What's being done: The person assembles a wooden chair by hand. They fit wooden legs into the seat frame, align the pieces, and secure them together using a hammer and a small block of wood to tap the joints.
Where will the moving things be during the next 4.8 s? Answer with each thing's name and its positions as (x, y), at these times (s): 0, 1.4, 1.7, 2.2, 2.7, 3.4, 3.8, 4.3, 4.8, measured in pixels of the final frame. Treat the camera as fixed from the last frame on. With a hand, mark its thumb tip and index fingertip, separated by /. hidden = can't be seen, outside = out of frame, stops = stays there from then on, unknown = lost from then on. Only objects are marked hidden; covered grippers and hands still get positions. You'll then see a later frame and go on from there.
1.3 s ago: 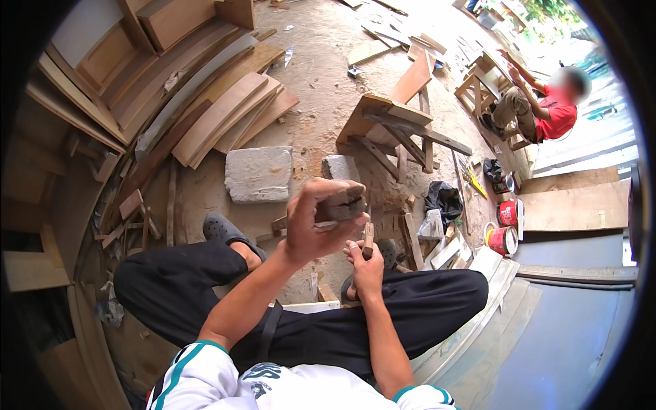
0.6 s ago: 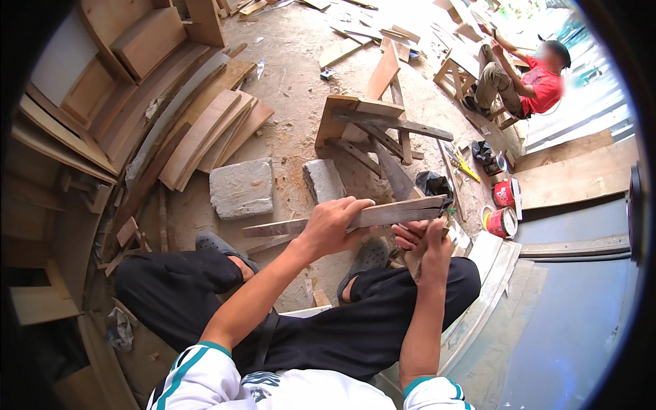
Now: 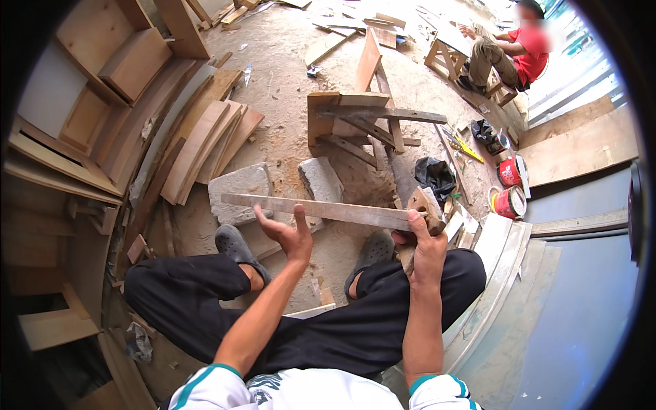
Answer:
long wooden leg with pale paint marks: (323, 210) (251, 119) (248, 114) (249, 117) (250, 116) (250, 114) (260, 121) stops
hand saw with wooden handle: (420, 202) (395, 190) (384, 188) (377, 192) (373, 195) (355, 202) (353, 202) (345, 200) (344, 197)
left hand: (306, 209)/(265, 205) (300, 105)/(293, 113) (300, 102)/(298, 109) (302, 102)/(302, 110) (304, 102)/(304, 112) (303, 102)/(296, 111) (280, 99)/(286, 110) (299, 105)/(290, 115) (314, 110)/(304, 109)
right hand: (414, 211)/(412, 209) (388, 202)/(389, 213) (374, 200)/(377, 211) (365, 203)/(369, 214) (361, 209)/(365, 216) (344, 222)/(353, 228) (339, 221)/(354, 231) (333, 221)/(349, 230) (332, 217)/(349, 228)

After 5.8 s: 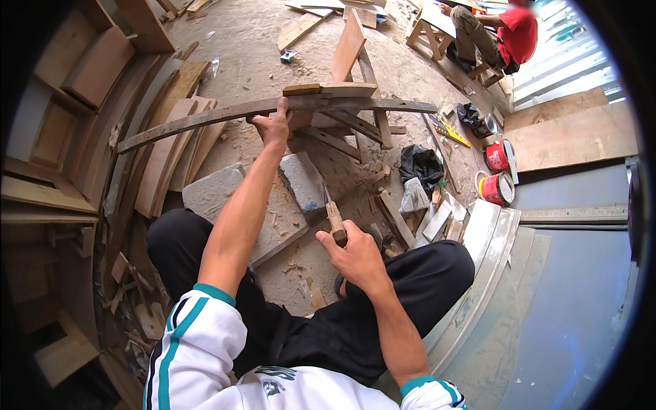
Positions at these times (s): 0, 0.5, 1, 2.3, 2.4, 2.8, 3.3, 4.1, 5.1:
long wooden leg with pale paint marks: (226, 114) (221, 118) (220, 118) (220, 121) (221, 119) (216, 121) (219, 115) (220, 117) (225, 181)
hand saw with wooden handle: (330, 205) (332, 206) (329, 222) stops
partly built wooden chair: (342, 97) (342, 97) (342, 97) (342, 97) (342, 97) (336, 95) (337, 96) (339, 98) (346, 141)
left hand: (285, 99)/(267, 102) (288, 99)/(275, 105) (290, 101)/(281, 109) (290, 104)/(278, 114) (291, 103)/(282, 111) (287, 105)/(275, 113) (302, 113)/(278, 89) (299, 116)/(281, 96) (296, 176)/(289, 157)
right hand: (320, 233)/(341, 241) (322, 233)/(338, 240) (314, 256)/(334, 251) (326, 126)/(340, 96) (325, 109)/(333, 74) (320, 111)/(315, 88) (316, 114)/(310, 88) (323, 116)/(313, 86) (322, 169)/(318, 156)

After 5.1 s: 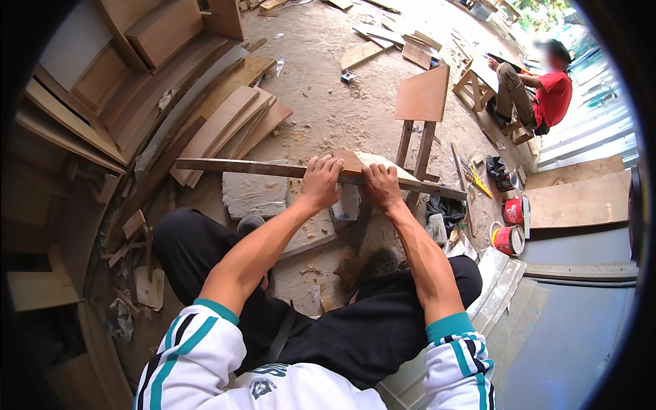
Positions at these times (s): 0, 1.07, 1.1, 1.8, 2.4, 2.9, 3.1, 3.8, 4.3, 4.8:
long wooden leg with pale paint marks: (277, 169) (279, 187) (279, 187) (273, 181) (261, 150) (262, 160) (262, 153) (270, 156) (271, 166) (262, 171)
partly built wooden chair: (392, 164) (388, 169) (389, 169) (403, 162) (391, 129) (396, 139) (395, 137) (394, 135) (396, 136) (390, 139)
left hand: (342, 183)/(341, 164) (337, 186)/(334, 190) (338, 186)/(335, 190) (346, 190)/(343, 190) (340, 161)/(333, 157) (358, 170)/(351, 173) (358, 170)/(349, 174) (331, 161)/(346, 168) (340, 170)/(342, 170) (335, 172)/(337, 174)
right hand: (365, 183)/(365, 171) (404, 142)/(431, 141) (415, 136)/(445, 138) (452, 132)/(452, 130) (439, 141)/(445, 130) (449, 163)/(444, 168) (432, 171)/(428, 188) (362, 197)/(369, 169) (367, 199)/(375, 197) (355, 180)/(353, 177)

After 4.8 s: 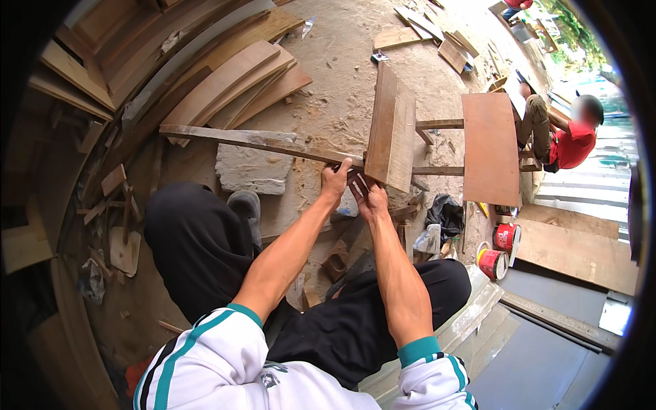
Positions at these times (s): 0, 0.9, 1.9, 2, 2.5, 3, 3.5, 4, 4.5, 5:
long wooden leg with pale paint marks: (266, 142) (270, 139) (260, 140) (258, 139) (261, 140) (260, 140) (251, 138) (220, 175) (241, 195) (252, 181)
long brown wooden leg: (315, 230) (315, 230) (315, 230) (315, 230) (315, 230) (315, 230) (315, 230) (315, 230) (325, 222) (348, 229)
left hand: (348, 161)/(348, 162) (349, 158)/(352, 161) (343, 160)/(343, 164) (322, 154)/(321, 159) (289, 146)/(290, 148) (292, 147)/(292, 148) (279, 141)/(270, 143) (225, 171)/(225, 171) (243, 166)/(243, 175) (264, 159)/(259, 168)
right hand: (367, 175)/(365, 170) (361, 172)/(367, 156) (361, 162)/(365, 157) (362, 161)/(365, 157) (359, 160)/(363, 159) (361, 159)/(365, 156) (345, 170)/(343, 147) (296, 232)/(308, 214) (303, 217)/(314, 219) (324, 231)/(334, 226)

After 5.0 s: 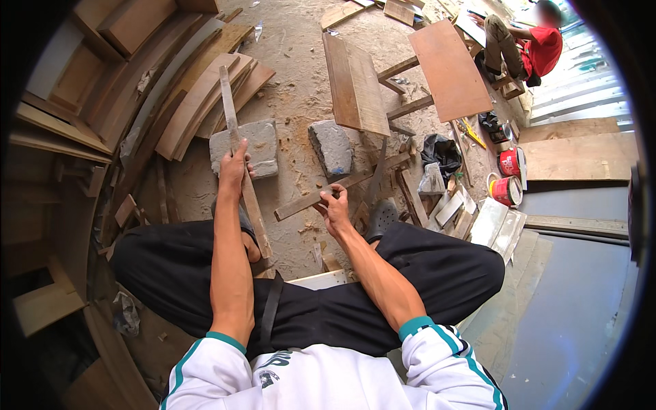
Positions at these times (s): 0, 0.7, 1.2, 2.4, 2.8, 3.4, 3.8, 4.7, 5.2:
long wooden leg with pale paint marks: (241, 162) (240, 158) (262, 164) (253, 136) (247, 143) (258, 163) (264, 159) stops
long brown wooden leg: (343, 184) (342, 188) (356, 225) (267, 132) (258, 137) (262, 156) (270, 153) stops
left hand: (246, 139)/(244, 150) (247, 140)/(248, 150) (253, 138)/(266, 146) (254, 138)/(272, 130) (203, 112)/(236, 95) (215, 114)/(234, 108) (235, 110)/(250, 109) (254, 125)/(261, 116) (256, 131)/(264, 125)
right hand: (322, 193)/(331, 187) (319, 191)/(345, 184) (356, 254)/(361, 214) (304, 212)/(307, 183) (310, 218)/(310, 194) (316, 228)/(309, 204) (316, 227)/(309, 205) (317, 230)/(307, 211) (319, 223)/(310, 205)

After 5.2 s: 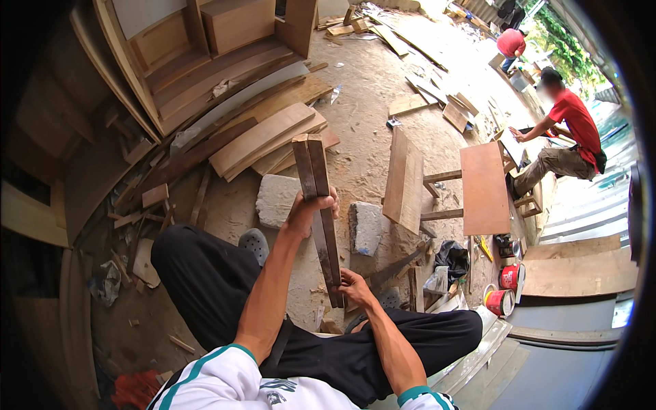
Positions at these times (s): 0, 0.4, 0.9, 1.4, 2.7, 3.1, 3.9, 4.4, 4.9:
long wooden leg with pale paint marks: (316, 220) (307, 219) (306, 222) (335, 237) (323, 234) stops
long brown wooden leg: (328, 219) (316, 215) (312, 213) (341, 230) (329, 223) (333, 224) (332, 227) (330, 226) (331, 221)
left hand: (329, 200)/(334, 197) (306, 173)/(313, 180) (233, 156)/(246, 164) (268, 164)/(287, 172) (247, 202)/(282, 199) (261, 202)/(290, 198) (270, 203)/(293, 201) (268, 202)/(291, 200) (273, 192)/(288, 198)
right hand: (333, 289)/(331, 272) (334, 284)/(334, 274) (372, 270)/(391, 250) (359, 267)/(375, 249) (406, 259)/(411, 241) (398, 263)/(415, 241) (388, 263)/(416, 245) (386, 262)/(411, 246) (392, 262)/(411, 246)

